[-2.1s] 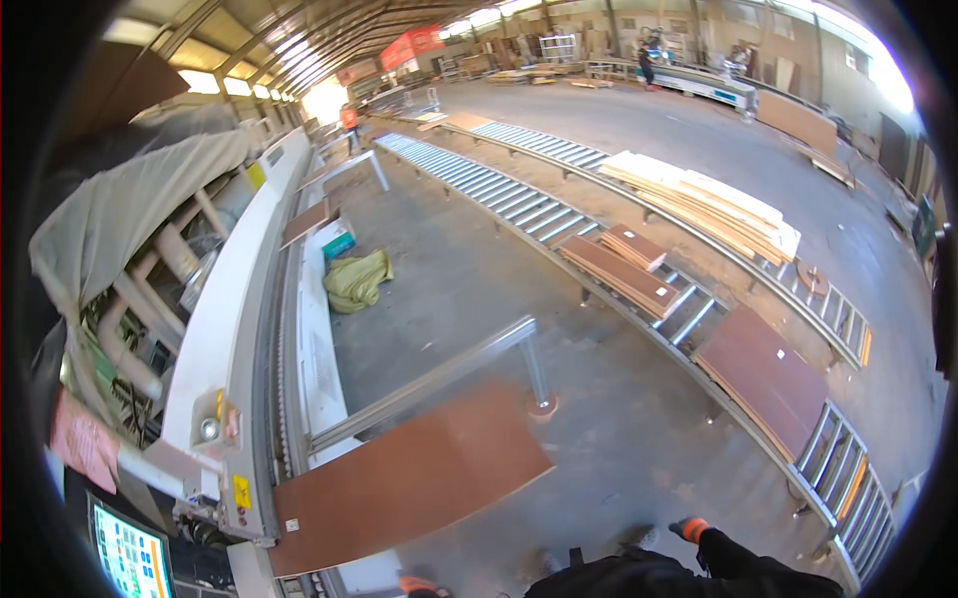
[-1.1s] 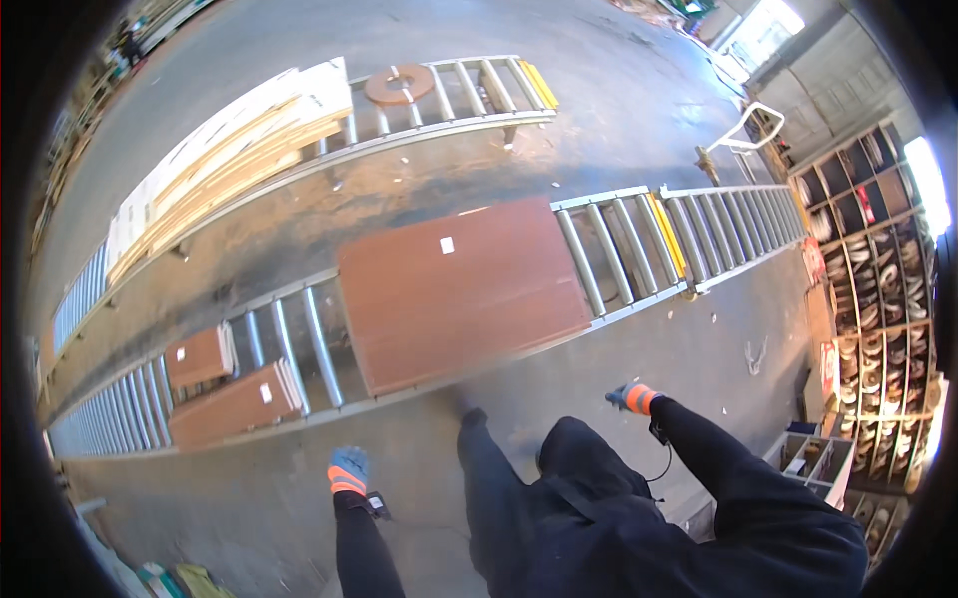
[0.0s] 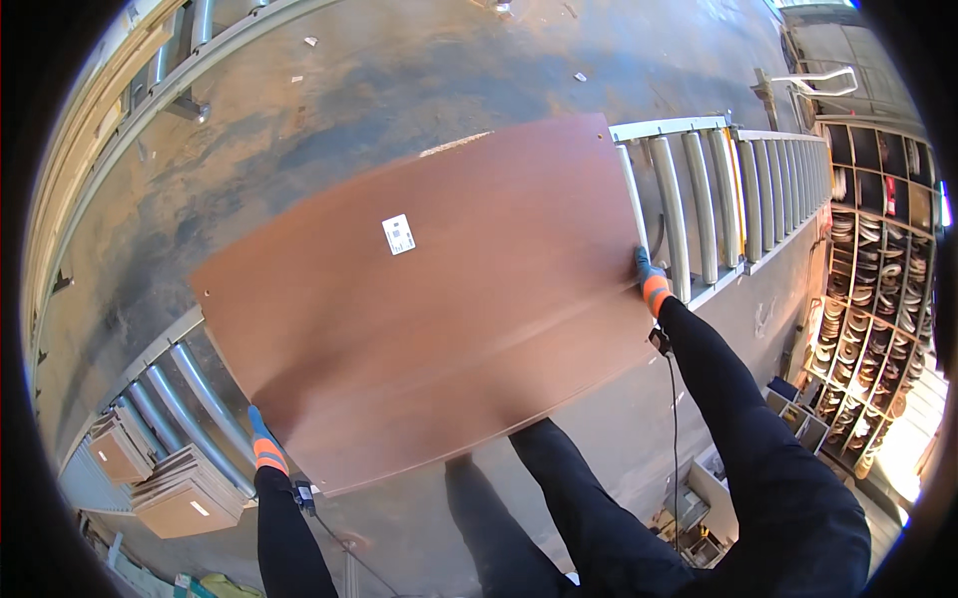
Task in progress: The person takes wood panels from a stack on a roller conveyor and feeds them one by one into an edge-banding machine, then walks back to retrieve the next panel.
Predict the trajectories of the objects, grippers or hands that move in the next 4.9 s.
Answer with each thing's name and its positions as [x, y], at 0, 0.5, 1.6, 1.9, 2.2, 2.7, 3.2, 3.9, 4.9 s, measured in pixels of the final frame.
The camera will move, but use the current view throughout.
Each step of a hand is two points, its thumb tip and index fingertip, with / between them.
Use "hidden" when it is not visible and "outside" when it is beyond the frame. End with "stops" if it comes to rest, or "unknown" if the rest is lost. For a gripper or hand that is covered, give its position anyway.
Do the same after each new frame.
large brown wood panel with white label: [434, 299] [489, 444] hidden outside outside outside outside outside outside
left hand: [246, 408]/[261, 404] [208, 486]/[216, 498] outside outside outside outside outside/[686, 590] [685, 591]/[681, 581] [688, 592]/[685, 582]
right hand: [630, 242]/[640, 264] [692, 284]/[694, 291] outside outside outside outside outside outside outside

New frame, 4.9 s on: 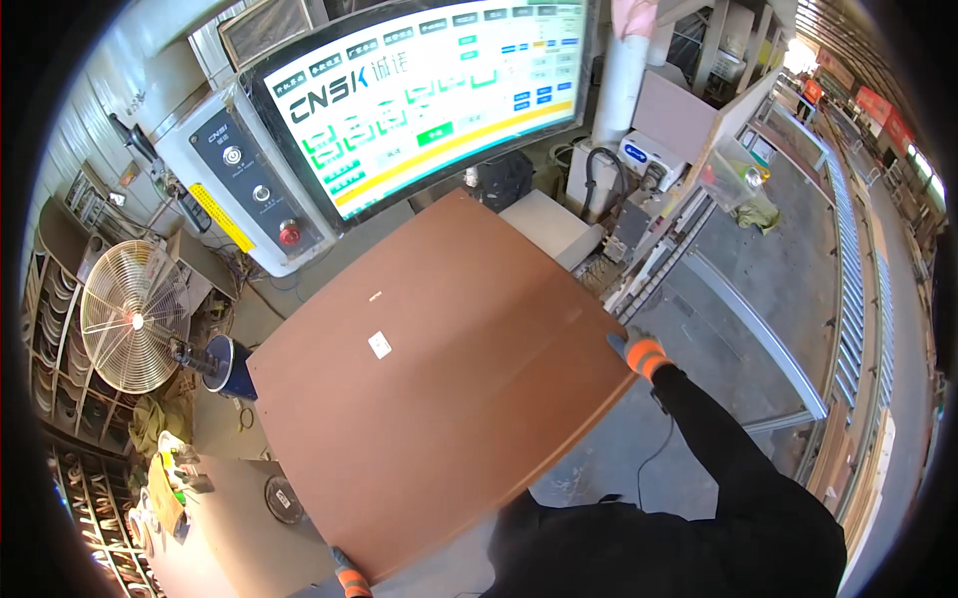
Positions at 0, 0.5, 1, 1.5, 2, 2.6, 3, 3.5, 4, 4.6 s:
large brown wood panel with white label: [437, 396] [753, 554] [743, 513] [756, 505] [766, 452] [793, 438] [819, 459] stops
large brown wood panel with white label: [382, 266] [382, 266] [382, 266] [382, 266] [382, 266] [382, 266] [382, 266] [408, 323] [422, 364] [448, 384]
left hand: [336, 533]/[351, 533] [408, 571]/[396, 574] [506, 462]/[492, 475] [541, 455]/[519, 434] [528, 426]/[503, 396] [574, 386]/[546, 353] [570, 346]/[574, 344] [502, 382]/[522, 378] [443, 492]/[451, 492] [407, 519]/[418, 512]
right hand: [623, 334]/[641, 324] [741, 447]/[746, 445] [735, 575]/[743, 567] [703, 592]/[696, 590] [681, 572]/[662, 581] [688, 538]/[689, 545] [702, 541]/[698, 548] [694, 537]/[684, 540] [611, 464]/[600, 468] [588, 443]/[576, 435]

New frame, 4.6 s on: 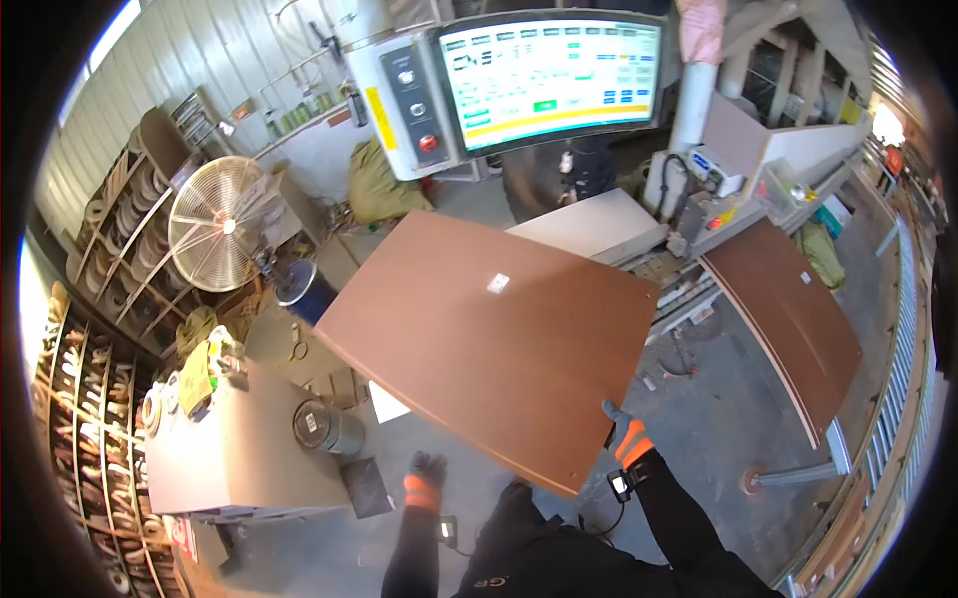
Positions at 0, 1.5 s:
large brown wood panel with white label: [491, 341] [639, 409]
left hand: [419, 450]/[431, 449] [515, 415]/[526, 412]
right hand: [610, 397]/[600, 393] [698, 562]/[678, 575]

